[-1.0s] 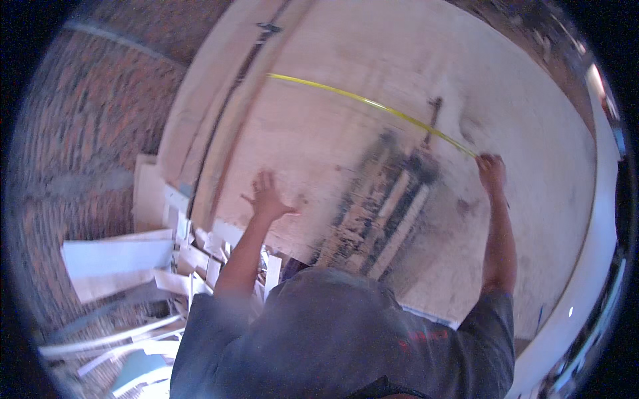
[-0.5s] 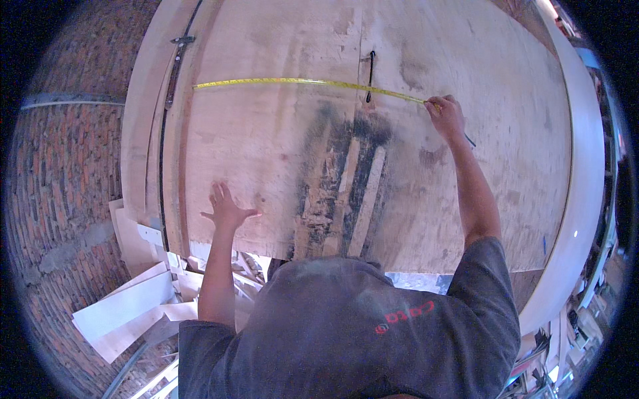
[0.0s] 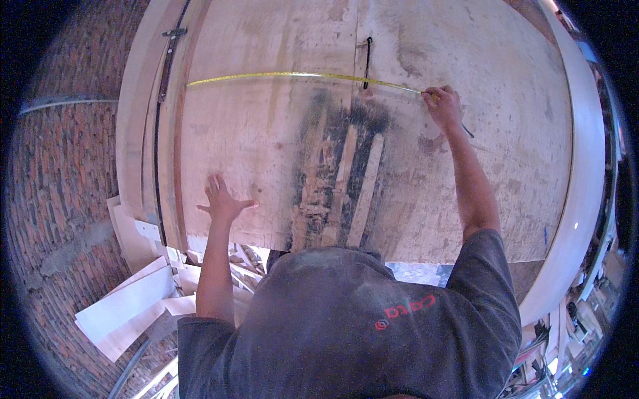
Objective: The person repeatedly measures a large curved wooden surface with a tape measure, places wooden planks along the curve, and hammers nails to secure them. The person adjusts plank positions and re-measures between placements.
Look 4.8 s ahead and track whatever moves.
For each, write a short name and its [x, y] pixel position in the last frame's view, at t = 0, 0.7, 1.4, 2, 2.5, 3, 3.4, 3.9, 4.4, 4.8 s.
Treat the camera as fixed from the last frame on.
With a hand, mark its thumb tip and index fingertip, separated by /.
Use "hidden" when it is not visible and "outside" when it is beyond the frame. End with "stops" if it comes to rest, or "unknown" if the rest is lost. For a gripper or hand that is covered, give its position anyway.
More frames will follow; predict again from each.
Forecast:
yellow tape measure: [432, 96] [429, 100] [275, 213] [144, 202] stops
blue pen: [545, 235] [545, 235] [545, 235] [545, 235] [545, 235] [545, 235] [545, 235] [545, 235] [532, 227] [484, 286]
left hand: [254, 206]/[215, 173] [257, 204]/[217, 172] [234, 202]/[249, 190] [156, 195]/[149, 187] [227, 188]/[222, 184] [391, 246]/[393, 229] [451, 235]/[461, 219] [461, 247]/[471, 228] [455, 253]/[459, 235] [484, 276]/[483, 266]
right hand: [423, 95]/[426, 91] [424, 102]/[426, 99] [275, 192]/[280, 185] [271, 248]/[277, 233] [337, 292]/[343, 284] [426, 308]/[432, 303] [442, 310]/[444, 307] [523, 263]/[527, 260] [528, 232]/[529, 229] [478, 288]/[478, 285]

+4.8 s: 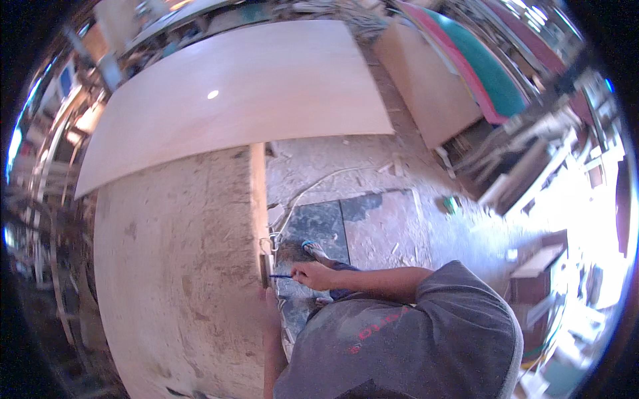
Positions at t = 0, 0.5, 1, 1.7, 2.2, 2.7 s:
blue pen: [287, 276] [342, 298] [406, 303] [374, 388] outside outside
left hand: [270, 291]/[265, 290] [326, 297]/[325, 295] [386, 306]/[387, 306] outside outside outside
right hand: [295, 276]/[295, 272] [349, 301]/[346, 295] [412, 305]/[411, 298] [410, 368]/[403, 366] unknown

